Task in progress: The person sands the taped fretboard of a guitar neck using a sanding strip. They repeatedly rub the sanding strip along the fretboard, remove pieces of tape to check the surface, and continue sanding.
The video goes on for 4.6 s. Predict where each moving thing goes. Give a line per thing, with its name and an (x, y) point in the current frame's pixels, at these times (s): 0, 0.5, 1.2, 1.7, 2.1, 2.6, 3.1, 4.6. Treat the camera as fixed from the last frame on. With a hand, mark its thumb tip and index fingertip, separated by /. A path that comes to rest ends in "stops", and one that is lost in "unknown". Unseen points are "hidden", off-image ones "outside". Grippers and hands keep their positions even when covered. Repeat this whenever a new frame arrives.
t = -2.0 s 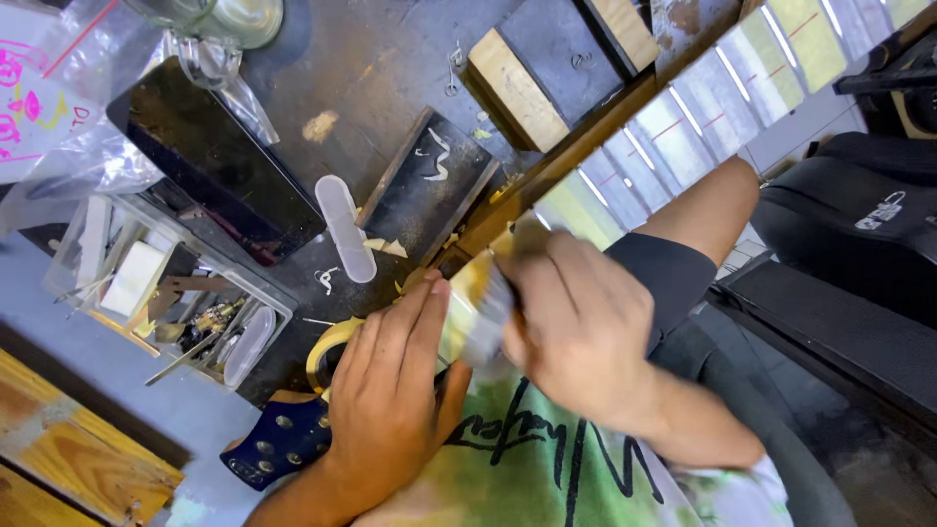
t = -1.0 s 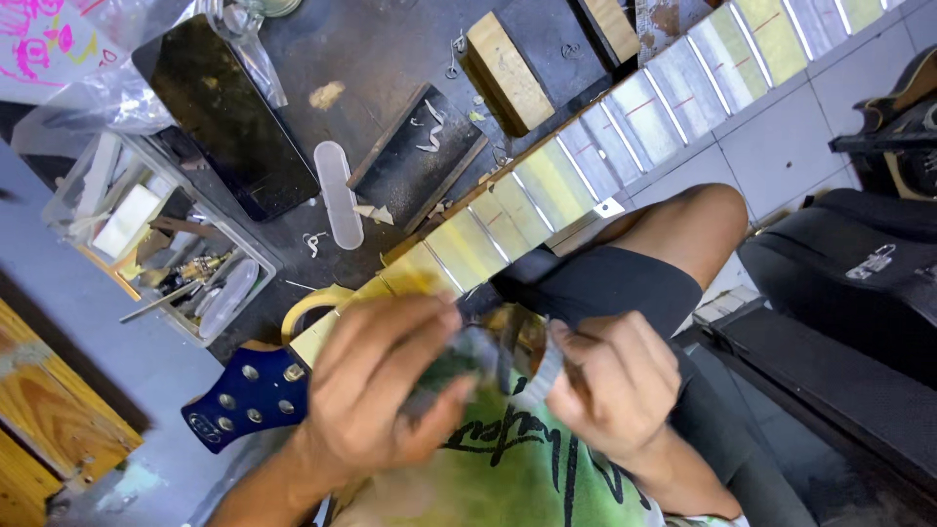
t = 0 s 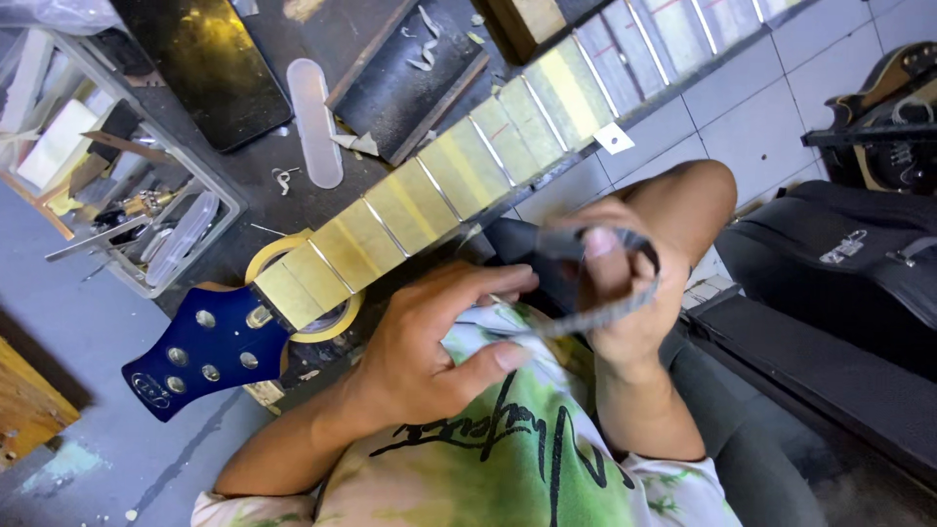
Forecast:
grey sanding strip: (615, 300) (615, 285) (619, 288) (586, 305) (566, 325) (546, 323) (582, 329) (545, 368)
left hand: (519, 343)/(526, 274) (526, 328)/(542, 318) (535, 338)/(536, 304) (528, 283)/(545, 257) (527, 285)/(548, 246) (533, 265)/(572, 258) (528, 267)/(564, 264) (477, 306)/(512, 273)
right hand: (588, 233)/(556, 234) (599, 220)/(581, 250) (598, 225)/(581, 255) (572, 251)/(558, 244) (539, 272)/(561, 253) (545, 291)/(573, 284) (561, 297)/(574, 273) (534, 322)/(528, 298)

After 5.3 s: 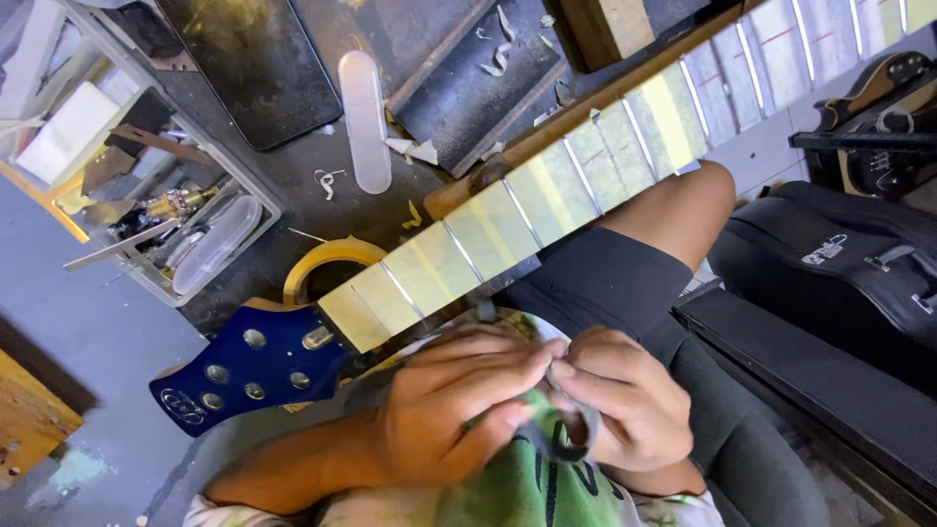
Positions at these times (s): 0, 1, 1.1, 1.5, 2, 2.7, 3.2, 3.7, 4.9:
grey sanding strip: (565, 417) (605, 476) (602, 475) (591, 339) (550, 303) (486, 221) (500, 267) (516, 282) (492, 235)
left hand: (518, 395)/(549, 357) (541, 421)/(539, 393) (540, 421)/(531, 399) (481, 319)/(454, 275) (453, 285)/(414, 213) (449, 285)/(406, 207) (465, 292)/(406, 210) (462, 290)/(407, 211) (455, 292)/(412, 211)
right hand: (548, 392)/(561, 371) (564, 432)/(565, 403) (557, 434)/(555, 401) (551, 283)/(556, 278) (540, 239)/(554, 245) (494, 178)/(522, 186) (506, 204)/(532, 207) (511, 236)/(545, 221) (518, 193)/(522, 185)

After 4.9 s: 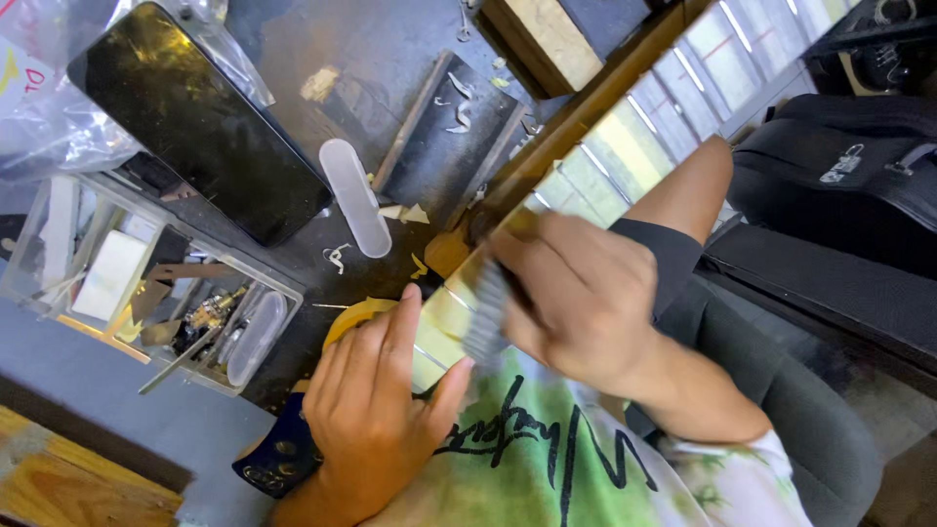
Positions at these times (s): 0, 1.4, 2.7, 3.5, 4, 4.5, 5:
grey sanding strip: (486, 310) (500, 340) (491, 344) (488, 327) (507, 346) (473, 307) (515, 353)
right hand: (499, 273)/(503, 254) (518, 302)/(532, 285) (506, 290)/(521, 284) (497, 296)/(510, 277) (519, 338)/(534, 297) (508, 277)/(508, 270) (515, 324)/(537, 299)

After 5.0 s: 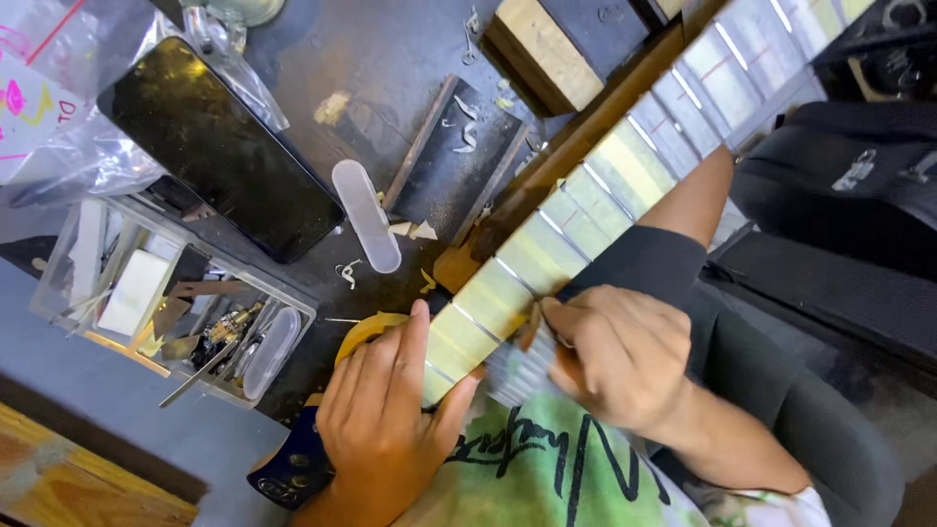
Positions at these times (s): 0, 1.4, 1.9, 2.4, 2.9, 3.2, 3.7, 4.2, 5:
grey sanding strip: (521, 365) (540, 359) (521, 353) (488, 340) (471, 314) (475, 315) (536, 365) (582, 349) (493, 311)
right hand: (521, 337)/(543, 312) (540, 325)/(551, 303) (527, 320)/(541, 312) (507, 295)/(519, 282) (501, 279)/(515, 291) (499, 282)/(516, 285) (560, 341)/(569, 334) (552, 314)/(567, 304) (488, 273)/(512, 259)

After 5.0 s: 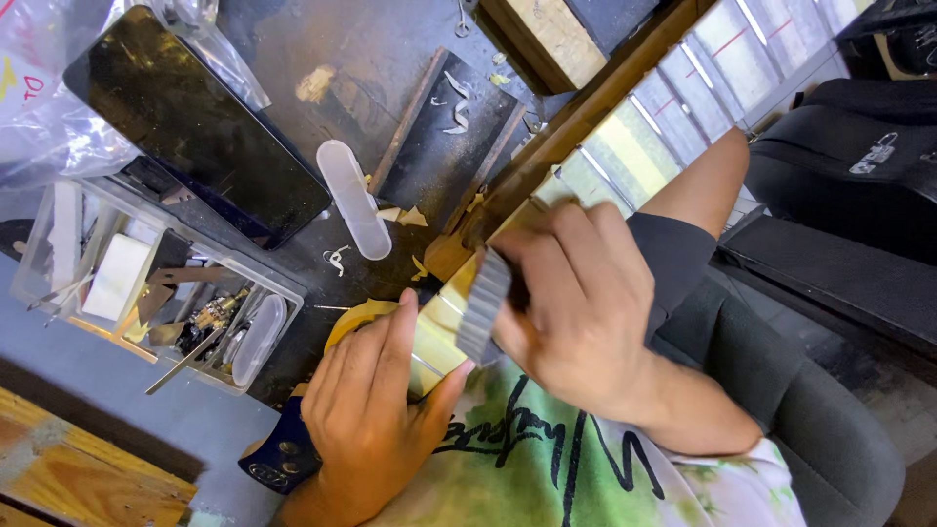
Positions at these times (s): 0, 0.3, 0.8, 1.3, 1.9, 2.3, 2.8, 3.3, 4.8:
grey sanding strip: (483, 307) (492, 310) (512, 342) (512, 338) (534, 355) (525, 357) (491, 322) (556, 363) (505, 352)
right hand: (478, 268)/(505, 252) (491, 279)/(509, 264) (506, 304)/(521, 277) (524, 318)/(527, 283) (527, 316)/(543, 296) (522, 325)/(541, 294) (504, 281)/(516, 272) (555, 332)/(569, 310) (510, 344)/(531, 292)

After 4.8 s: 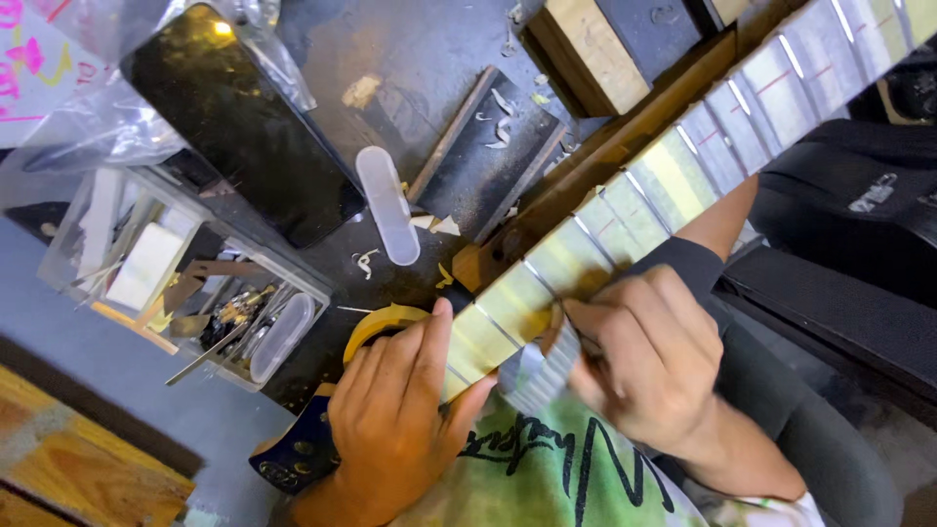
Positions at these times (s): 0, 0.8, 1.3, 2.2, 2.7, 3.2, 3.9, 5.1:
grey sanding strip: (542, 366) (727, 399) (629, 398) (619, 388) (600, 377) (581, 357) (607, 385) (616, 386)
piece of yellow masking tape: hidden (522, 304) (522, 304) (522, 304) (522, 304) (522, 304) (526, 315) (537, 333)
left hand: (494, 374)/(445, 306) (503, 377)/(448, 308) (505, 375)/(447, 312) (502, 363)/(445, 310) (507, 370)/(450, 311) (499, 366)/(447, 314) (499, 358)/(442, 307) (540, 359)/(533, 378)
right hand: (552, 358)/(567, 309) (689, 363)/(678, 338) (623, 370)/(558, 343) (559, 320)/(555, 319) (551, 324)/(548, 311) (550, 298)/(551, 311) (585, 347)/(573, 316) (589, 369)/(561, 336)

